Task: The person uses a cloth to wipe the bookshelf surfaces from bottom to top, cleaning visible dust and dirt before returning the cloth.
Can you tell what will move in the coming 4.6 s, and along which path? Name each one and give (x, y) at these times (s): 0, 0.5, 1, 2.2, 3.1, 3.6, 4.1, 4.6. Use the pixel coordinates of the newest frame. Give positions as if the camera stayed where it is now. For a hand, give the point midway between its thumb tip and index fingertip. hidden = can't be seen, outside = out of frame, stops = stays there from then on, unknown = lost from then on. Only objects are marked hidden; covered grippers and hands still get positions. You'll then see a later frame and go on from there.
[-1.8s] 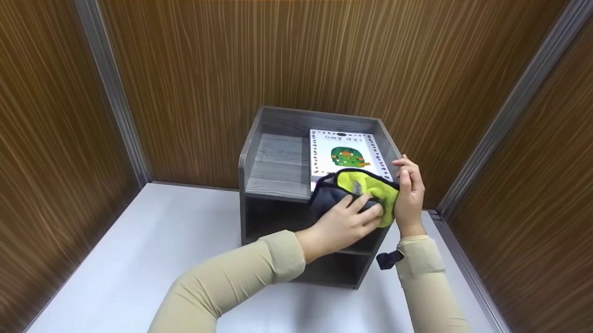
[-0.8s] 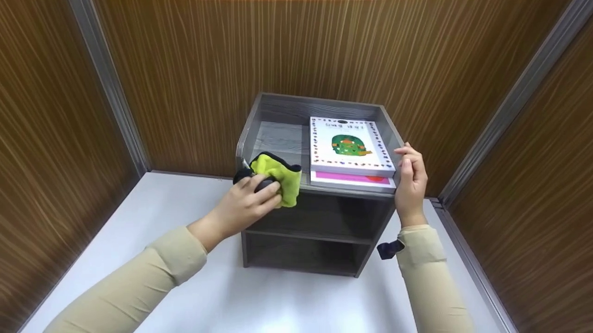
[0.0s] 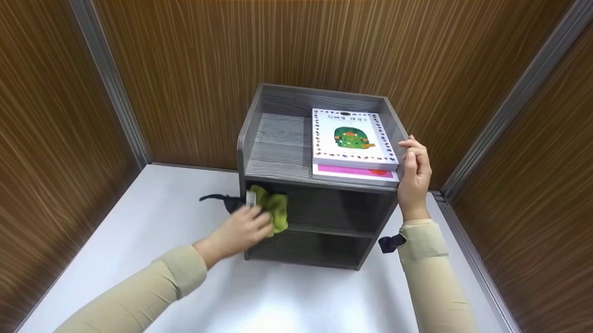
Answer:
yellow-green and dark gray cleaning cloth: (261, 207) (295, 219) (347, 226) (255, 222) (258, 221) (294, 224) (330, 226) (352, 229)
left hand: (274, 221) (302, 238) (361, 248) (270, 229) (279, 235) (313, 239) (346, 240) (373, 242)

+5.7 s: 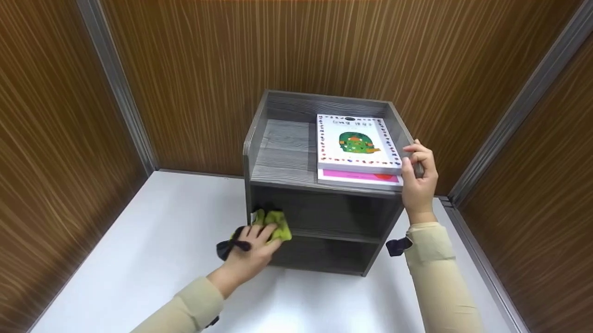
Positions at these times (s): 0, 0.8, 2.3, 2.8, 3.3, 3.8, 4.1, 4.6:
yellow-green and dark gray cleaning cloth: (261, 230) (255, 264) (351, 274) (305, 265) (241, 269) (221, 169) (232, 171) (239, 249)
left hand: (282, 242) (277, 275) (379, 286) (332, 276) (267, 273) (242, 181) (252, 177) (257, 251)

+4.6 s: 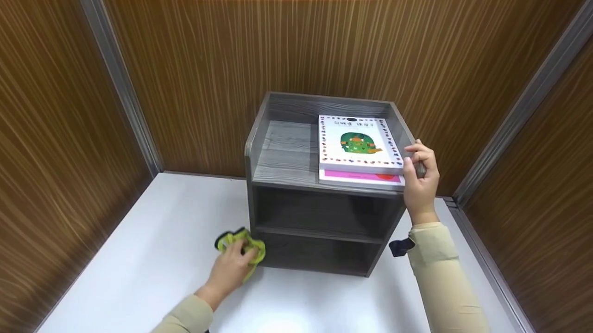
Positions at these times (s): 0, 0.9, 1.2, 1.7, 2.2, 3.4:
yellow-green and dark gray cleaning cloth: (242, 250) (313, 302) (310, 299) (300, 308) (437, 182) hidden
left hand: (260, 251) (332, 289) (317, 251) (264, 136) (261, 143) unknown
right hand: (412, 161) (411, 158) (342, 235) (314, 305) (435, 181) unknown

